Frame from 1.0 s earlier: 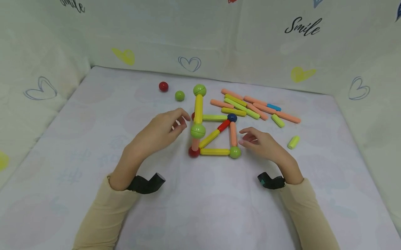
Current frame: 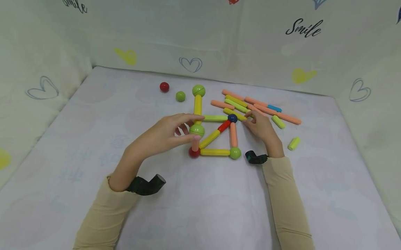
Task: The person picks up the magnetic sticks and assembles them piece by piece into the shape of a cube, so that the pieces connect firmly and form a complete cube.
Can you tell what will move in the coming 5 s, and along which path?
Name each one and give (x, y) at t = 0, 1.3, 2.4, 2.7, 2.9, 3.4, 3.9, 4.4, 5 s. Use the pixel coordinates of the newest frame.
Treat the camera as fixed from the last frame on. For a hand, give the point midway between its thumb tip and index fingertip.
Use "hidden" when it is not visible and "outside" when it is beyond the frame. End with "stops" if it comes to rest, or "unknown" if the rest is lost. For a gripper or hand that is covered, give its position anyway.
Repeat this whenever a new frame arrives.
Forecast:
long yellow magnetic stick: (236, 115) (233, 121) (225, 134) stops
green magnetic ball: (180, 97) (180, 97) (180, 97) (180, 97) (180, 97) (180, 97) (181, 96) (181, 100) (176, 119)
left hand: (199, 131) (198, 132) (197, 127) (181, 104) (176, 97) (175, 94) (179, 95) (178, 99) (174, 119)
right hand: (243, 117) (247, 126) (238, 140) stops

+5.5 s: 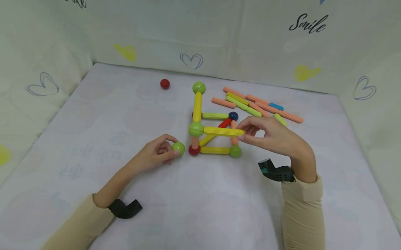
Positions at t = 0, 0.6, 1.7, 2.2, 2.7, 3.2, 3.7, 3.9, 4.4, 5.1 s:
green magnetic ball: (178, 149) (210, 164) (220, 161) (220, 161) (220, 161) (220, 161) (215, 164) (215, 167) (250, 139) (251, 133)
left hand: (175, 149) (210, 167) (229, 163) (202, 119) (210, 133) stops
right hand: (238, 138) (238, 137) (237, 137) (238, 137) (238, 137) (234, 145) (212, 166) (212, 169) (248, 141) (250, 135)

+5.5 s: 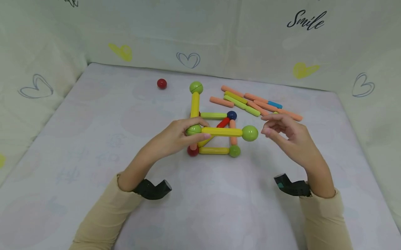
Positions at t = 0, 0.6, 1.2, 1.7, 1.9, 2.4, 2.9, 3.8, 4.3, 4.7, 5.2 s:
long salmon magnetic stick: (258, 109) (258, 109) (257, 109) (260, 113) (261, 115) (248, 144) (243, 145) (241, 142) stops
left hand: (208, 135) (207, 134) (207, 134) (207, 135) (207, 134) (208, 134) (208, 135) (206, 134) (202, 133) (199, 134) (199, 134)
right hand: (263, 127) (265, 109) (257, 109) unknown

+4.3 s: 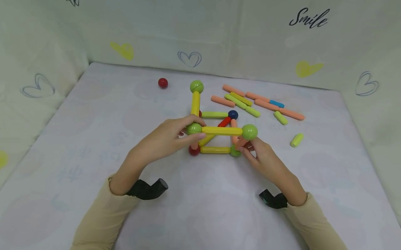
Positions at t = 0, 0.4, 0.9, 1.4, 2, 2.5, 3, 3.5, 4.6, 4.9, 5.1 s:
short lime magnetic stick: (297, 140) (297, 140) (296, 140) (293, 137) (285, 127) (244, 146) (210, 147) (207, 141) stops
right hand: (239, 148) (249, 144) (298, 135) (297, 141) (286, 131) (247, 152) (212, 153) (208, 147) (285, 115) (284, 109) (281, 110)

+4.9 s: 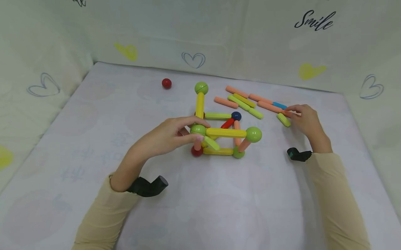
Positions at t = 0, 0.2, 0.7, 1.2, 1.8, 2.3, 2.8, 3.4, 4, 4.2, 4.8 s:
long salmon magnetic stick: (294, 116) (294, 116) (294, 119) (297, 116) (242, 160) (226, 154) (226, 157) (226, 166) (225, 162) (226, 158) (226, 149)
right hand: (288, 112) (285, 112) (287, 115) (293, 112) (237, 163) (218, 157) (220, 159) (229, 173) (227, 165) (226, 161) (225, 151)

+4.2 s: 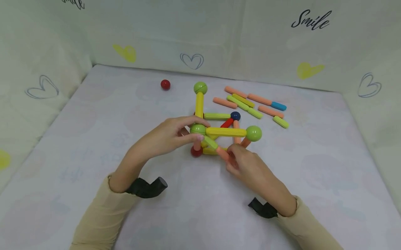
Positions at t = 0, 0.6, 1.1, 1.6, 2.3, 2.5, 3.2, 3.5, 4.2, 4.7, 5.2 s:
magnetic stick and ball frame: (217, 129) (216, 129) (217, 130) (217, 130) (218, 130) (217, 130) (216, 129) (217, 128) (222, 120) (220, 110) (220, 107)
long yellow magnetic stick: (226, 131) (226, 131) (226, 131) (225, 132) (220, 133) (214, 133) (206, 129) (206, 129) (205, 109) (202, 95) (201, 93)
green magnetic ball: (254, 133) (254, 133) (254, 133) (253, 133) (248, 141) (240, 148) (222, 151) (221, 151) (209, 132) (201, 115) (199, 112)
long salmon magnetic stick: (245, 143) (245, 143) (245, 143) (244, 145) (239, 151) (233, 156) (217, 162) (217, 162) (208, 144) (201, 129) (199, 126)
short lime magnetic stick: (211, 142) (210, 139) (211, 138) (211, 138) (207, 137) (202, 135) (198, 127) (198, 127) hidden hidden hidden
long salmon magnetic stick: (226, 157) (225, 147) (228, 146) (228, 146) (222, 148) (217, 150) (207, 149) (207, 147) hidden hidden hidden
left hand: (204, 135) (202, 135) (203, 135) (191, 137) (191, 148) (189, 142) (187, 133) (208, 167) (207, 149) (200, 132) (196, 125)
right hand: (226, 161) (225, 150) (230, 156) (241, 152) (235, 160) (228, 165) (227, 159) (241, 148) (242, 146) (234, 139) (244, 125)

